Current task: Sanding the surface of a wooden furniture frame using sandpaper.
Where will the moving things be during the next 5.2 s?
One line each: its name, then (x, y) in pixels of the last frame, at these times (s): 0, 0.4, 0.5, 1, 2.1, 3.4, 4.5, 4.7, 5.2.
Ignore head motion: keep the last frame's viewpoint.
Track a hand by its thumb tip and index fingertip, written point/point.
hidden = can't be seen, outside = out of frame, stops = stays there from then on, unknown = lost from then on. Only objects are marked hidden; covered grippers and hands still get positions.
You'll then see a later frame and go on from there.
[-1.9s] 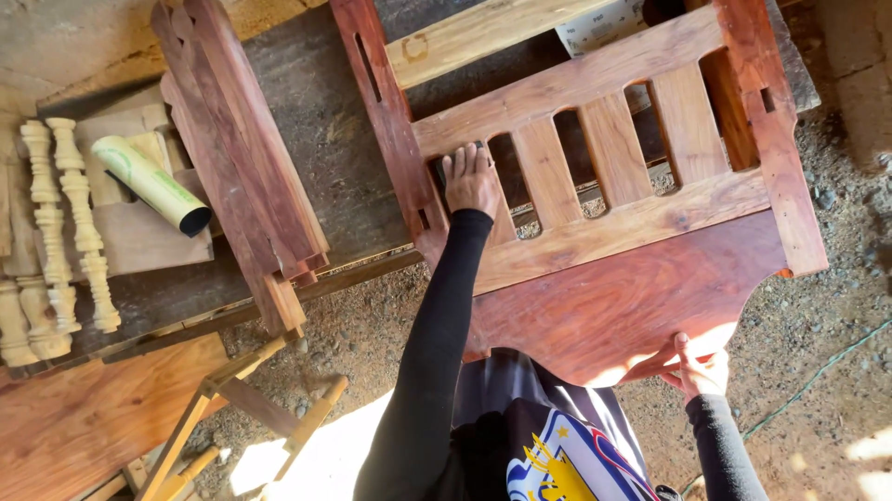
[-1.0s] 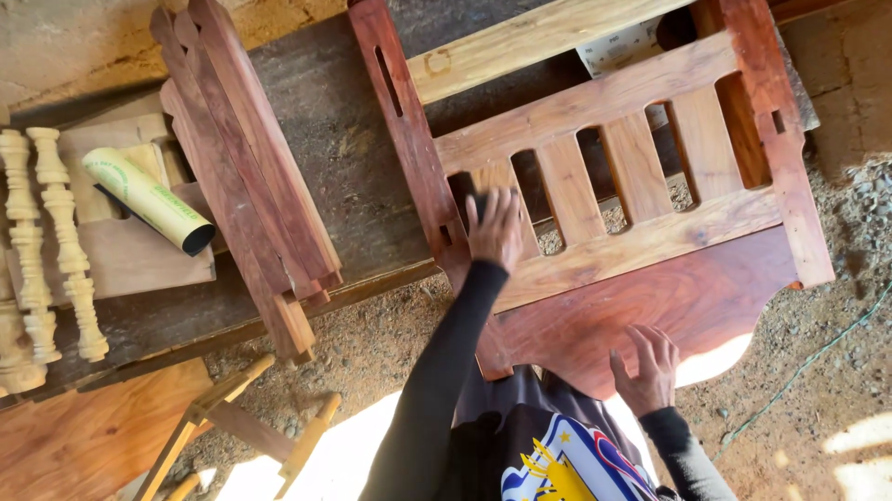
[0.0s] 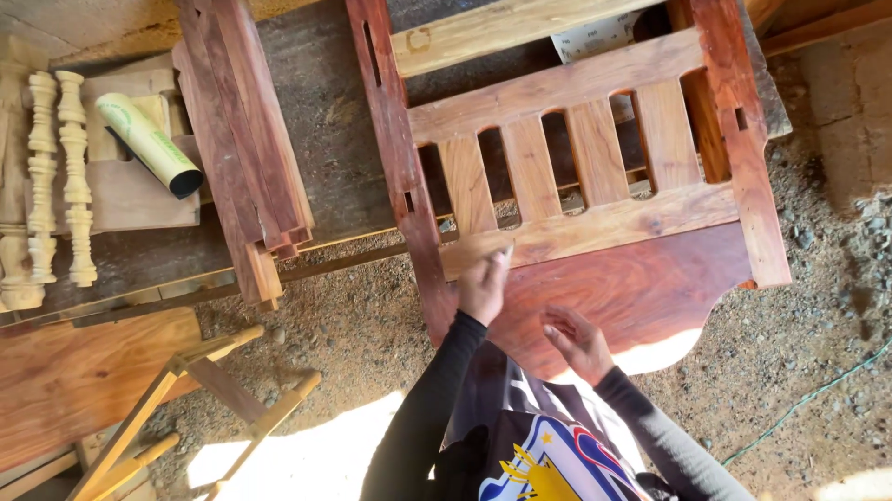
small dark folded sandpaper: (511, 240) (533, 267) (565, 240) (572, 198) (556, 133) (554, 143) (569, 172) (557, 151) (557, 145)
left hand: (502, 260)/(505, 250) (496, 258)/(510, 255) (478, 247)/(482, 244) (426, 184)/(405, 161) (432, 182)/(401, 158) (407, 168)/(381, 151) stops
right hand: (548, 331)/(548, 306) (555, 271)/(548, 253) (569, 253)/(568, 233) (536, 210)/(548, 183) (547, 126)/(549, 128) (556, 151)/(554, 147) (566, 157)/(561, 161) (554, 141)/(550, 162) (560, 141)/(555, 153)

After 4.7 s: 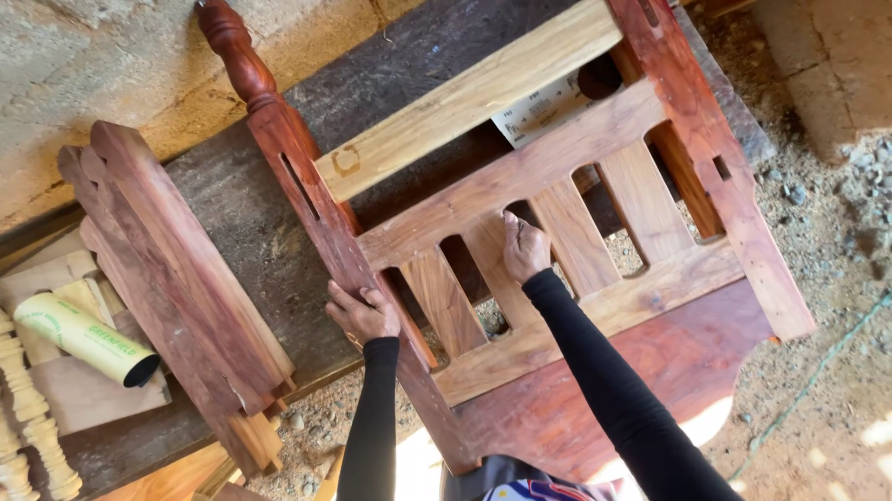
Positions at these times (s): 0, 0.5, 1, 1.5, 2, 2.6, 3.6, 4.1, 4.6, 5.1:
small dark folded sandpaper: (517, 225) (515, 228) (516, 226) (520, 234) (518, 235) (537, 277) (538, 271) (538, 271) (549, 281) (553, 285)
right hand: (511, 219)/(512, 235) (517, 228)/(515, 234) (511, 230)/(511, 229) (513, 242)/(512, 234) (511, 237)/(513, 233) (533, 271)/(534, 263) (527, 265)/(528, 261) (527, 262)/(531, 258) (524, 288)/(537, 271) (519, 306)/(527, 278)

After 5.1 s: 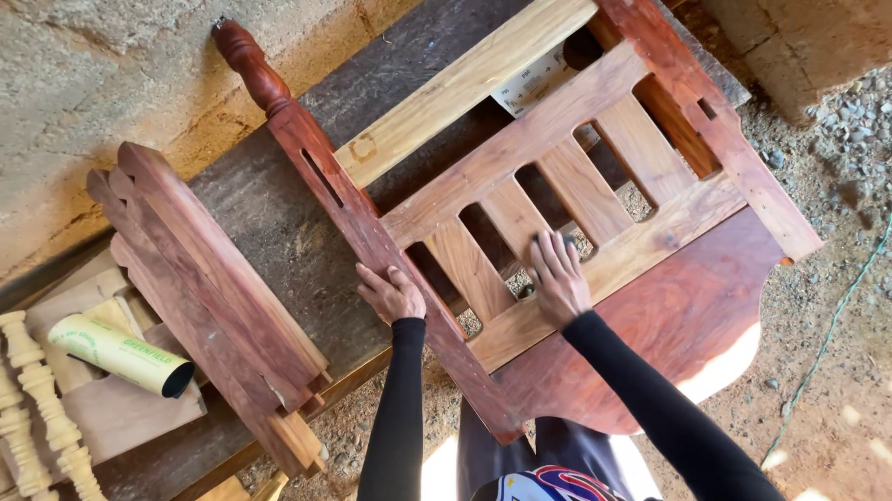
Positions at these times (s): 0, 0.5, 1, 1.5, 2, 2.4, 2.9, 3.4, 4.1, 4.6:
small dark folded sandpaper: (562, 242) (523, 236) (509, 245) (455, 231) (456, 226) (460, 227) (475, 248) (476, 248) (458, 225) (459, 224)
left hand: (391, 269)/(355, 265) (421, 312)/(378, 310) stops
right hand: (531, 266)/(537, 238) (508, 273)/(498, 245) (493, 281)/(489, 257) (451, 242)/(461, 227) (455, 238)/(457, 228) (462, 244)/(461, 234) (469, 253)/(469, 246) (465, 247)/(467, 246) (454, 243)/(457, 238) (447, 240)/(444, 238)

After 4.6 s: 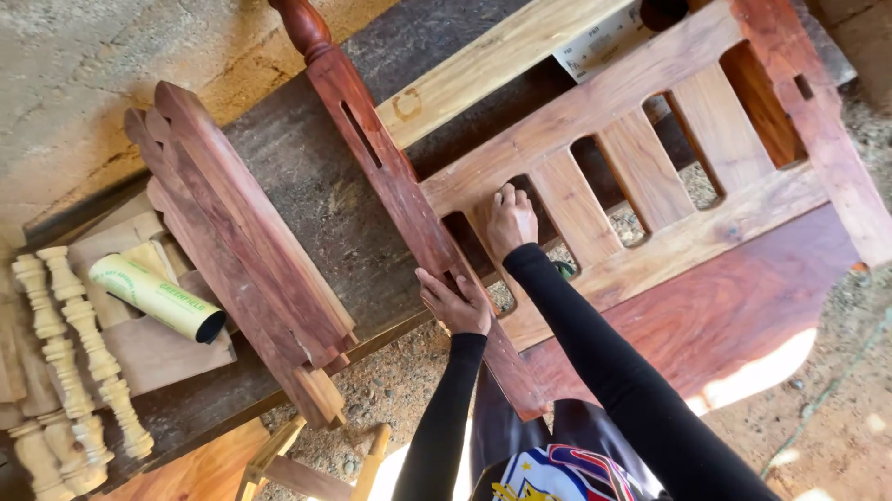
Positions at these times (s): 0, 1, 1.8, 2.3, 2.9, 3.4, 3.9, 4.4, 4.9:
small dark folded sandpaper: (506, 195) (505, 199) (524, 248) (550, 328) (530, 318) (504, 254) (491, 214) (496, 206) (501, 231)
left hand: (459, 279)/(416, 270) (458, 281)/(414, 273) (457, 283)/(414, 277) (526, 335)/(532, 312) (532, 327)/(528, 306) (515, 259)/(496, 240) (500, 231)/(485, 209) (502, 225)/(488, 199) (510, 254)/(495, 226)
right hand: (491, 210)/(488, 209) (507, 212)/(514, 208) (517, 252)/(525, 246) (581, 323)/(562, 324) (683, 431)/(711, 414) (670, 406)/(669, 409) (671, 397)/(672, 401) stops

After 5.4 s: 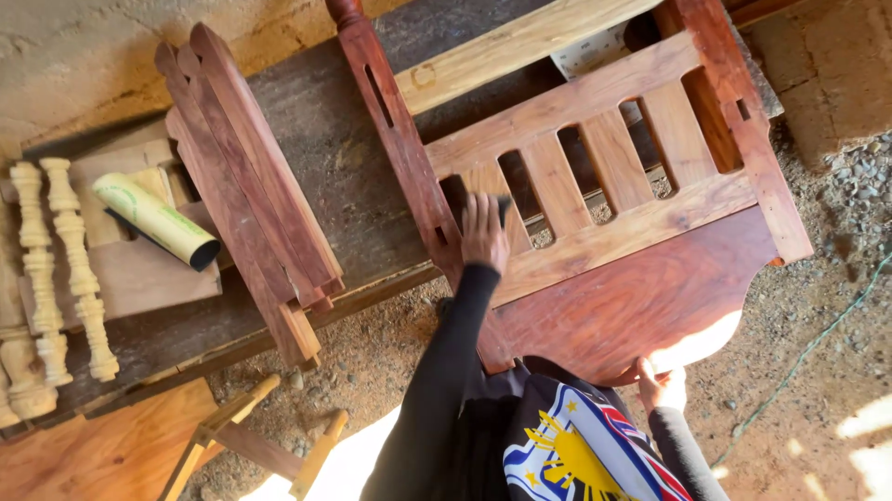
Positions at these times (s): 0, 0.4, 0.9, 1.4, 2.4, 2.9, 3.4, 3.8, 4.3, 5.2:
small dark folded sandpaper: (496, 209) (511, 257) (521, 248) (534, 250) (529, 245) (533, 250) (546, 244) (547, 258) (552, 256) (636, 239)
left hand: (500, 229)/(491, 201) (507, 263)/(503, 237) (526, 258)/(520, 232) (525, 265)/(532, 242) (527, 263)/(533, 247) (529, 268)/(537, 250) (542, 264)/(544, 246) (542, 272)/(550, 252) (542, 275)/(552, 256) (620, 261)/(635, 238)
right hand: (639, 362)/(647, 364) (635, 361)/(653, 369) (633, 352)/(651, 363) (630, 355)/(664, 359) (632, 363)/(689, 360) (640, 347)/(698, 376) (652, 345)/(708, 377) (651, 346)/(706, 377) (652, 345)/(710, 375) (647, 346)/(690, 365)

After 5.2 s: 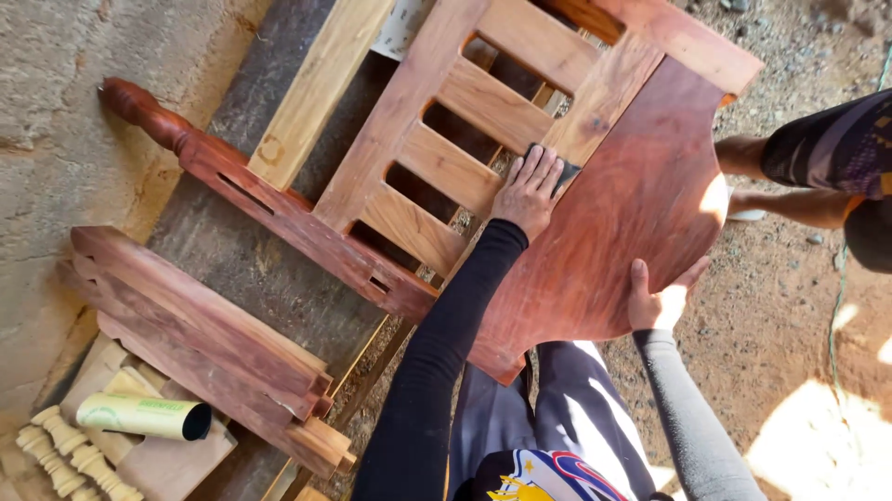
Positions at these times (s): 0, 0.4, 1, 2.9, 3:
small dark folded sandpaper: (556, 167) (526, 235) (570, 173) (615, 75) (623, 80)
left hand: (555, 197)/(554, 167) (524, 256)/(527, 227) (569, 193)/(573, 161) (622, 98)/(624, 71) (617, 103)/(618, 74)
right hand: (637, 261)/(695, 254) (630, 283)/(625, 279) (635, 288)/(651, 291) unknown

